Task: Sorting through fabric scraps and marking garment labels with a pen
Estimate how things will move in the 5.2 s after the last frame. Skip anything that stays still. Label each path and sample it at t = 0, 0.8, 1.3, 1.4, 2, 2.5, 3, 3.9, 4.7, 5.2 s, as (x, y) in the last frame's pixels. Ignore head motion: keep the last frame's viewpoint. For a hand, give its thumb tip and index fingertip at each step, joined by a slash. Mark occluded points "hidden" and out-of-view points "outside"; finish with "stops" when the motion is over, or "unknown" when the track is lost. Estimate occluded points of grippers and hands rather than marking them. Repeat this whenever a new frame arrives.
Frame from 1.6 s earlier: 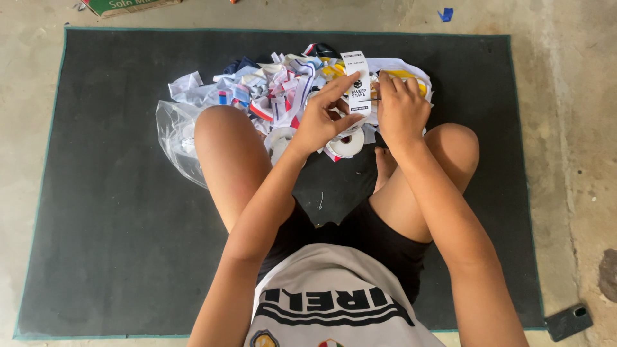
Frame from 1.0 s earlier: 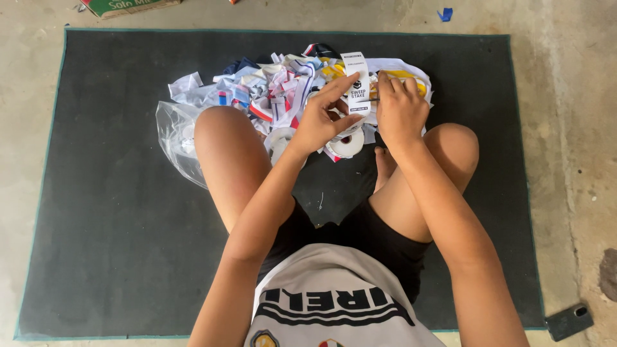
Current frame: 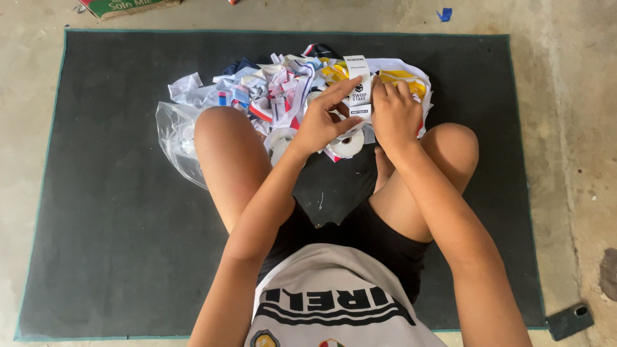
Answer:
small thread snips: (372, 104) (380, 95) (373, 100) (372, 100) (372, 100) (371, 103) (368, 104) (402, 89) stops
white printed garment label: (359, 80) (357, 81) (353, 75) (352, 75) (353, 72) (356, 74) (356, 75) (350, 66) hidden hidden
white printed label strip: (361, 113) (360, 111) (359, 110) (357, 110) (356, 112) (359, 115) (359, 115) (356, 113) (368, 107) (371, 105)
left hand: (359, 120)/(359, 79) (357, 118)/(356, 76) (355, 116)/(353, 72) (355, 115)/(352, 71) (353, 116)/(352, 71) (356, 120)/(357, 75) (356, 121)/(357, 76) (354, 119)/(351, 68) (288, 124)/(293, 114) (302, 135)/(296, 120)
right hand: (380, 90)/(378, 80) (388, 96)/(389, 84) (380, 100)/(383, 91) (380, 97)/(382, 91) (378, 96)/(382, 90) (376, 102)/(379, 91) (378, 97)/(377, 85) (376, 90)/(375, 85) (379, 92)/(380, 88) (380, 92)/(381, 89)

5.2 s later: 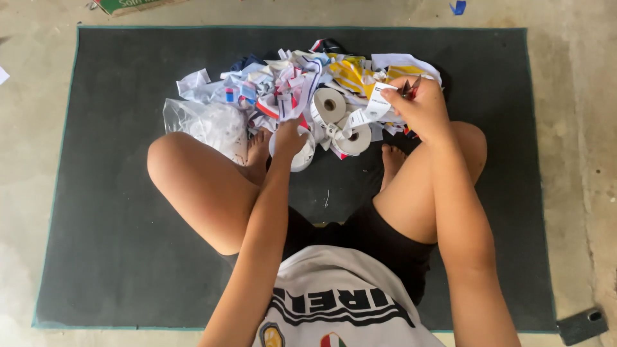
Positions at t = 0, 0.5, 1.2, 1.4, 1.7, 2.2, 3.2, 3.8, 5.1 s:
small thread snips: (409, 91) (414, 97) (423, 91) (409, 91) (398, 91) (392, 98) (340, 83) (348, 101) (354, 111)
white printed label strip: (375, 105) (375, 110) (377, 111) (368, 105) (356, 100) (356, 105) (375, 87) (371, 105) (381, 83)
left hand: (307, 134)/(302, 120) (366, 140)/(366, 134) (351, 149)/(353, 117) (352, 137)/(342, 101) (370, 131)/(368, 118) (387, 122)/(382, 121) (330, 101)/(340, 88) (368, 114)/(361, 107) (353, 118)/(355, 104)
right hand: (385, 91)/(385, 89) (388, 90)/(389, 88) (401, 79)/(399, 81) (385, 80)/(383, 84) (374, 84)/(378, 82) (363, 101)/(366, 99) (391, 67)/(393, 76) (378, 81)/(378, 80) (387, 73)/(385, 78)

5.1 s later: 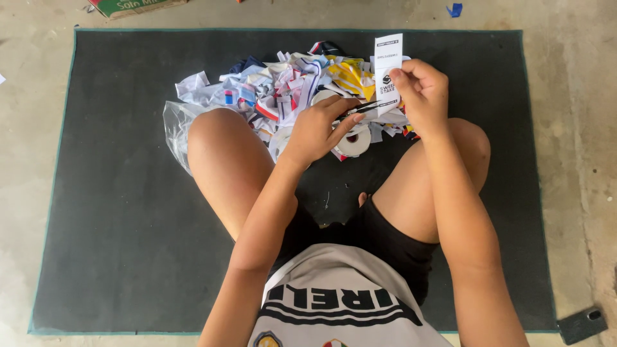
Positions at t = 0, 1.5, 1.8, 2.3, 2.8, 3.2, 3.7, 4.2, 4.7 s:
small thread snips: (361, 109) (353, 111) (351, 111) (350, 111) (349, 110) (348, 110) (347, 110) (345, 108) (350, 105)
white printed label strip: (388, 82) (373, 86) (371, 86) (370, 87) (369, 87) (368, 88) (367, 87) (367, 86) (381, 76)
left hand: (359, 117)/(362, 102) (356, 117)/(353, 105) (355, 117)/(353, 105) (355, 117)/(352, 106) (354, 117)/(351, 105) (354, 116)/(350, 107) (352, 116)/(350, 107) (356, 116)/(349, 100) (352, 116)/(347, 101)
right hand: (393, 72)/(391, 77) (377, 81)/(380, 88) (373, 82)/(379, 91) (373, 83)/(376, 90) (373, 84)/(377, 91) (372, 84)/(377, 92) (373, 85)/(376, 93) (372, 83)/(373, 87) (388, 71)/(388, 82)

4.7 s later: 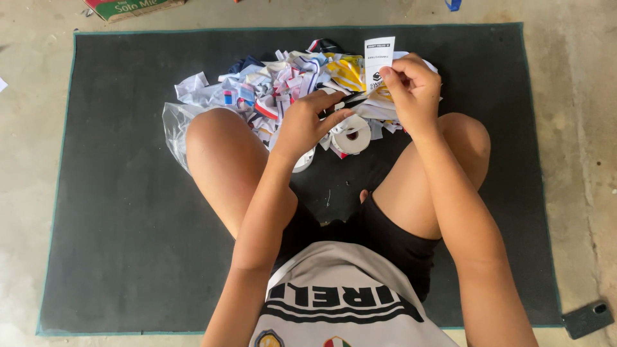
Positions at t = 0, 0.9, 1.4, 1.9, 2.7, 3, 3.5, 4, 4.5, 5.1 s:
small thread snips: (347, 102) (368, 120) (359, 117) (353, 107) (337, 105) (339, 108) (341, 113) stops
white printed label strip: (378, 72) (382, 72) (372, 72) (360, 80) (361, 100) (358, 104) (354, 117) (354, 123) stops
left hand: (350, 113)/(345, 98) (372, 135)/(375, 114) (365, 128)/(370, 108) (358, 119)/(362, 100) (340, 116)/(341, 104) (340, 117)/(342, 106) (343, 121)/(344, 111) stops
right hand: (385, 67)/(385, 78) (386, 65)/(387, 66) (379, 70)/(378, 68) (363, 86)/(360, 65) (368, 106)/(361, 77) (366, 110)/(355, 82) (360, 117)/(349, 91) (359, 120)/(347, 94) stops

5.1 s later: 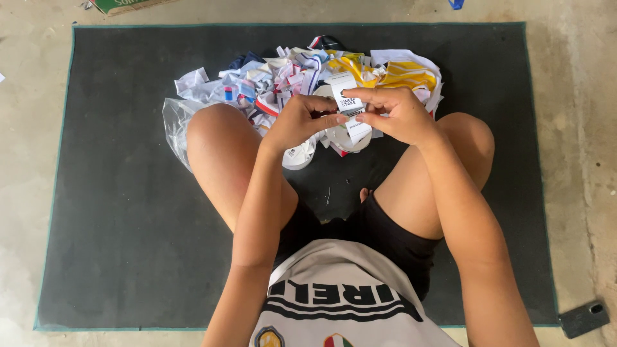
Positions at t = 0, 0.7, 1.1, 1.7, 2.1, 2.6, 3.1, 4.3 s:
small thread snips: (342, 113) (343, 113) (342, 112) (343, 113) (326, 94) (311, 80) (308, 93) (311, 100)
white printed label strip: (356, 122) (356, 122) (356, 123) (356, 123) (365, 109) (359, 124) (371, 111) (373, 104)
white printed garment label: hidden hidden hidden hidden (363, 69) (346, 92) hidden hidden
left hand: (343, 120)/(343, 112) (344, 121)/(344, 111) (341, 117)/(341, 111) (341, 116)/(342, 111) (329, 88)/(336, 106) (337, 88)/(331, 73) (319, 99)/(311, 70) (324, 99)/(325, 106)
right hand: (358, 118)/(347, 92) (358, 118)/(346, 92) (358, 117)/(345, 92) (357, 117)/(345, 90) (368, 104)/(366, 65) (360, 118)/(346, 90) (376, 106)/(362, 76) (376, 100)/(368, 77)

